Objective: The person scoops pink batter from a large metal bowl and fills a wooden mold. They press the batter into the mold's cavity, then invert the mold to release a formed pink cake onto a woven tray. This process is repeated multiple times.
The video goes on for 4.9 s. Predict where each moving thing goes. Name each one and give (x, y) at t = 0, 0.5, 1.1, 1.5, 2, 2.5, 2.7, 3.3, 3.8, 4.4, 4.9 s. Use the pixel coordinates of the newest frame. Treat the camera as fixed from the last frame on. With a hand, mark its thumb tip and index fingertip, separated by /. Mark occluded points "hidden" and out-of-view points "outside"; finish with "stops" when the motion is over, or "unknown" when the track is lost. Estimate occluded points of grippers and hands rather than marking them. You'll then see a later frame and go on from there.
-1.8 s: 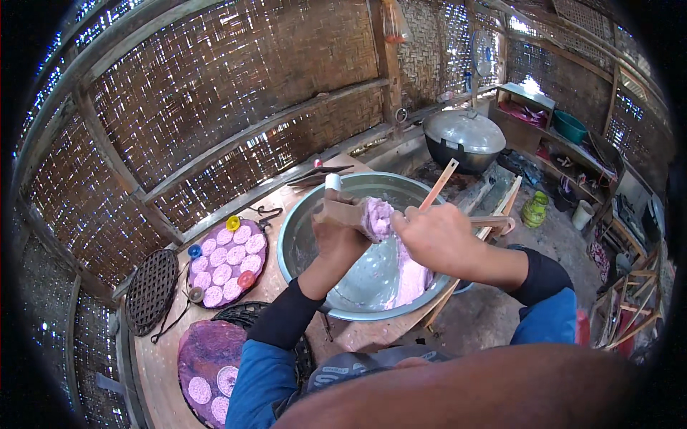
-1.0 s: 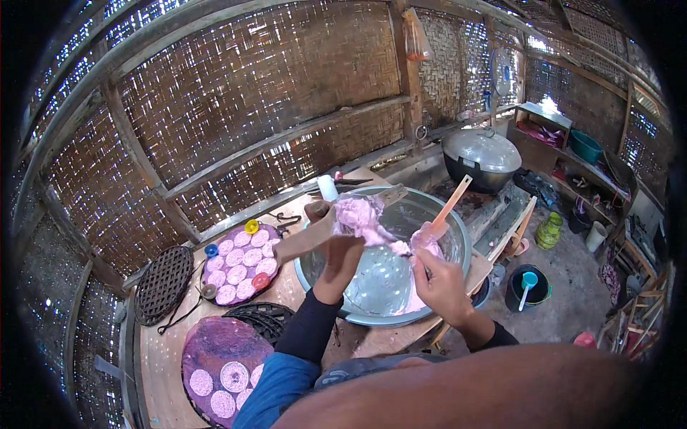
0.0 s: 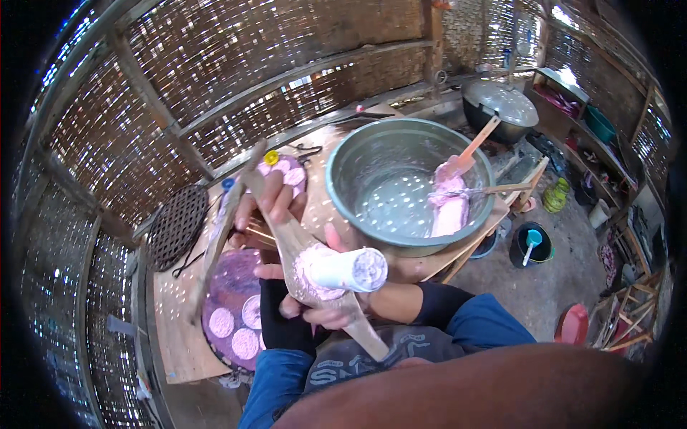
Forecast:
wooden press mold with brass nozzle: (228, 223) (233, 316) (261, 321) (227, 298) (242, 305) (243, 304) (232, 302) (192, 322) (186, 345) stops
wooden plunger with white piston: (317, 275) (283, 273) (255, 303) (230, 266) (242, 282) (244, 284) (237, 280) (175, 293) (165, 326) stops
left hand: (235, 246)/(243, 217) (255, 314)/(239, 301) (280, 329)/(263, 308) (132, 289)/(144, 247) (174, 296)/(182, 295) (176, 300)/(184, 300) (152, 294)/(161, 273) (205, 315)/(191, 308) (199, 339)/(187, 333) (200, 334)/(192, 330) (197, 332)/(191, 328)
right hand: (326, 225)/(265, 270) (272, 299)/(271, 238) (265, 334)/(250, 280) (268, 254)/(281, 274) (258, 265)/(279, 286) (262, 267)/(292, 283) (267, 262)/(287, 278) (276, 294)/(258, 282) (276, 293)/(254, 286) (282, 297)/(258, 291) (283, 317)/(245, 301)

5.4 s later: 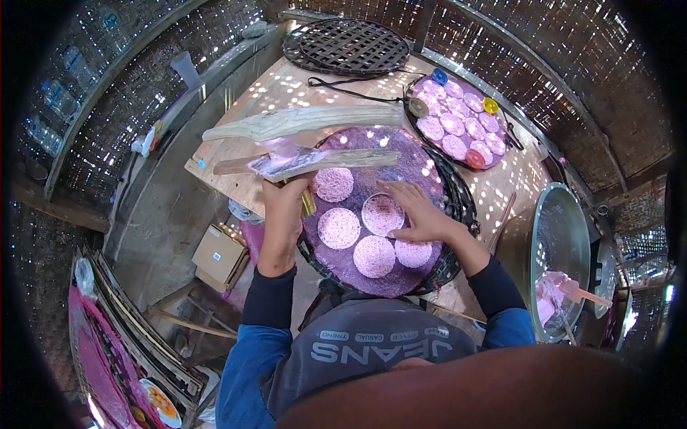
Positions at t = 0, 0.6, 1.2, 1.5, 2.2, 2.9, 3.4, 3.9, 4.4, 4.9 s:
wooden press mold with brass nozzle: (288, 166) (285, 163) (280, 163) (304, 169) (390, 157) (389, 163) (373, 154) (378, 158) (392, 143) (289, 145)
wooden plunger with white piston: (281, 123) (278, 122) (271, 121) (319, 134) (410, 141) (408, 147) (390, 141) (394, 146) (417, 134) (294, 115)
white shaping ring: (383, 214) (383, 214) (383, 175) (374, 128) (374, 171) stops
left hand: (314, 169)/(309, 161) (308, 170)/(309, 160) (308, 163)/(302, 156) (336, 166)/(321, 142) (311, 71)/(337, 84) (319, 92)/(330, 108) (303, 83)/(309, 100) (311, 89)/(316, 104) (351, 89)/(369, 84) (320, 135)/(308, 119)
right hand: (393, 234)/(384, 183) (393, 236)/(379, 188) (385, 198)/(388, 145) (402, 141)/(390, 120) (430, 143)/(414, 175) (429, 147)/(431, 184) (407, 144)/(427, 179) (412, 149)/(434, 183) (437, 137)/(442, 177) (375, 191)/(388, 144)

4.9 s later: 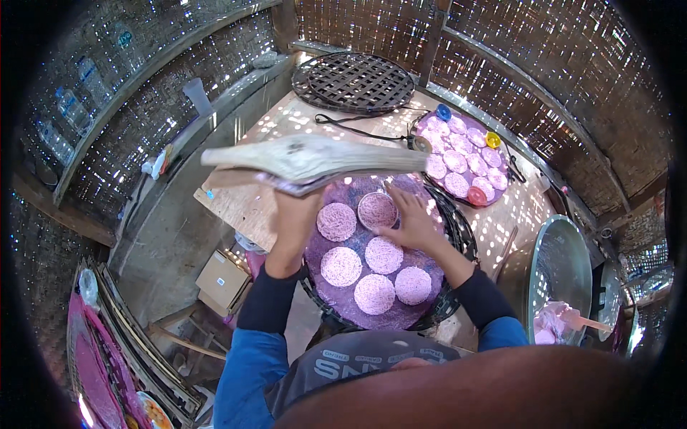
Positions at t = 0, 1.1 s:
wooden press mold with brass nozzle: (295, 186) (241, 217)
wooden plunger with white piston: (301, 157) (241, 193)
white shaping ring: (378, 212) (429, 233)
left hand: (325, 177)/(314, 161) (272, 199)/(261, 191)
right hand: (378, 230)/(392, 184) (420, 252)/(446, 203)

